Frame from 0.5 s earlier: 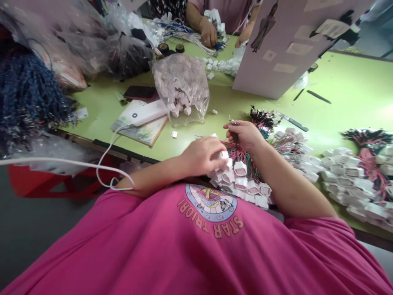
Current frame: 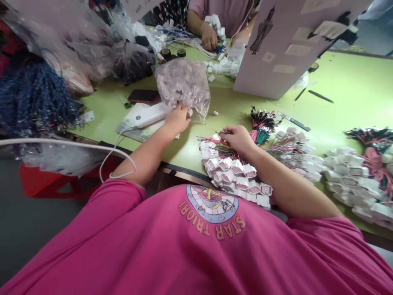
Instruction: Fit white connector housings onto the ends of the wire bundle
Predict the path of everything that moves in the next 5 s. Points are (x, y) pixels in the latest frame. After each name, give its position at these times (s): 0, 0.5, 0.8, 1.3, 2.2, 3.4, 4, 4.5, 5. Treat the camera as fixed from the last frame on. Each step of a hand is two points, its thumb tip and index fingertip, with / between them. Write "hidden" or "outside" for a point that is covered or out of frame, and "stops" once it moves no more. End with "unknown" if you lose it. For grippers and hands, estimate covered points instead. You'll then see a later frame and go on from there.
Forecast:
white connector housing: hidden (192, 117) (209, 133) (213, 137) (211, 144) (215, 136) (224, 154) hidden hidden
left hand: (190, 120)/(189, 111) (195, 123)/(195, 116) (214, 140)/(213, 131) (218, 143)/(216, 136) (212, 150)/(214, 143) (220, 137)/(216, 135) (228, 161)/(226, 152) (189, 121)/(190, 113) (194, 122)/(194, 115)
right hand: (220, 135)/(222, 139) (220, 137)/(220, 140) (221, 137)/(225, 140) (219, 138)/(223, 142) (223, 137)/(220, 139) (225, 140)/(223, 142) (231, 131)/(230, 128) (217, 141)/(213, 138) (221, 135)/(219, 135)

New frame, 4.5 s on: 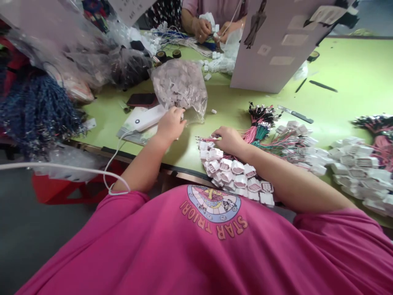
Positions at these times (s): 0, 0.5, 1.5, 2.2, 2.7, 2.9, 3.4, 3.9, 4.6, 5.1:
white connector housing: hidden (189, 119) (208, 129) (214, 133) (213, 136) (212, 135) (213, 134) (213, 134) (214, 136) (215, 137)
left hand: (187, 122)/(188, 113) (192, 122)/(192, 115) (212, 137)/(208, 127) (218, 141)/(215, 132) (216, 143)/(214, 133) (216, 142)/(214, 133) (216, 139)/(215, 132) (217, 137)/(216, 134) (217, 140)/(217, 135) (219, 144)/(218, 137)
right hand: (216, 140)/(212, 138) (220, 134)/(217, 133) (219, 134)/(220, 139) (217, 137)/(223, 142) (225, 138)/(227, 137) (222, 138)/(224, 140) (225, 138)/(228, 140) (224, 140)/(225, 143) stops

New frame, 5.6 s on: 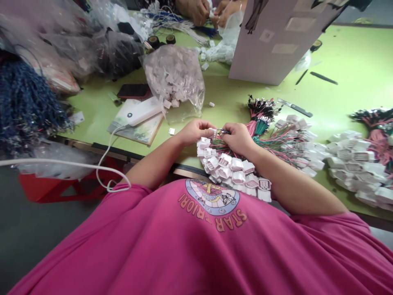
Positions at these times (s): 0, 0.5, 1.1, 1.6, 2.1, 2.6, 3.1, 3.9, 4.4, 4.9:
white connector housing: (212, 131) (210, 129) (211, 130) (212, 131) (215, 131) (223, 147) hidden hidden hidden hidden
left hand: (216, 133)/(215, 131) (213, 132)/(213, 130) (216, 136)/(215, 130) (217, 138)/(216, 131) (218, 140)/(216, 132) (225, 150)/(223, 143) (191, 134)/(196, 123) (185, 106)/(188, 104) (204, 116)/(204, 113) (204, 120)/(205, 116)
right hand: (222, 135)/(222, 138) (223, 134)/(223, 137) (221, 133)/(221, 136) (221, 135)/(221, 138) (221, 134)/(223, 139) (223, 127)/(224, 128) (212, 138)/(212, 136) (218, 131)/(213, 132) (219, 136)/(214, 135) (220, 126)/(215, 128)

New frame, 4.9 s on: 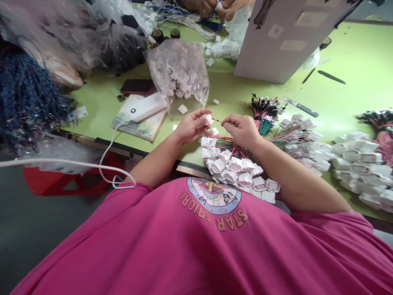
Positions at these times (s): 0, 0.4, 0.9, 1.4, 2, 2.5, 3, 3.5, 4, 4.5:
white connector housing: (208, 120) (208, 120) (212, 124) (214, 126) (218, 128) (218, 129) (220, 129) (222, 132) hidden hidden
white connector housing: (182, 109) (182, 109) (182, 109) (182, 109) (182, 109) (182, 109) (182, 109) (182, 109) (182, 109) (190, 112)
left hand: (209, 117)/(210, 113) (211, 122)/(209, 115) (216, 129)/(215, 122) (217, 130)/(218, 124) (222, 131)/(221, 126) (222, 132)/(220, 126) (223, 135)/(222, 129) (226, 136)/(224, 130) (233, 182)/(239, 153) (187, 113)/(184, 105)
right hand: (225, 124)/(220, 126) (222, 126)/(219, 130) (219, 128)/(217, 132) (229, 128)/(227, 129) (229, 132)/(231, 134) (227, 131)/(230, 136) (226, 131)/(228, 139) (228, 129)/(229, 134) (217, 137)/(218, 137) (221, 135)/(219, 134)

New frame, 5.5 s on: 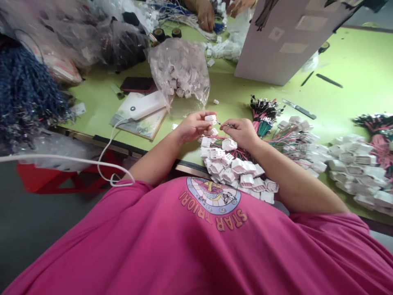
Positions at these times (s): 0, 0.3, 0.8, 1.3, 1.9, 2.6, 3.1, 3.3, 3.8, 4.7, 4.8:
white connector housing: (210, 119) (210, 121) (210, 122) (214, 122) (216, 125) (219, 129) (220, 130) stops
left hand: (213, 123)/(215, 114) (211, 115)/(212, 119) (214, 128)/(216, 118) (218, 127)/(217, 120) (219, 128)/(220, 121) (221, 132)/(222, 127) (222, 129)/(223, 128) (223, 130)/(222, 128) (222, 130)/(222, 128) (225, 132)/(222, 131) (226, 134)/(223, 132)
right hand: (224, 127)/(218, 130) (224, 129)/(219, 131) (224, 131)/(221, 136) (221, 129)/(220, 134) (230, 135)/(230, 130) (232, 133)/(233, 135) (231, 133)/(232, 134) (231, 133)/(230, 134) (231, 133)/(237, 139) (232, 136)/(230, 140) (231, 136)/(229, 140)

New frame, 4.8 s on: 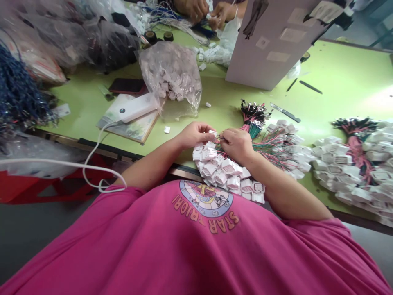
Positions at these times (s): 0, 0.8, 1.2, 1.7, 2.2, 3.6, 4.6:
white connector housing: (212, 134) (213, 134) (213, 135) (214, 135) (217, 141) hidden hidden
left hand: (217, 137)/(214, 135) (218, 135)/(214, 134) (218, 139)/(215, 135) (219, 140)/(216, 136) (219, 145)/(217, 140) unknown
right hand: (222, 139)/(221, 143) (220, 137)/(227, 144) (220, 137)/(228, 143) (220, 136)/(225, 143) (223, 131)/(221, 133) (214, 137)/(212, 139) (216, 130)/(213, 133)

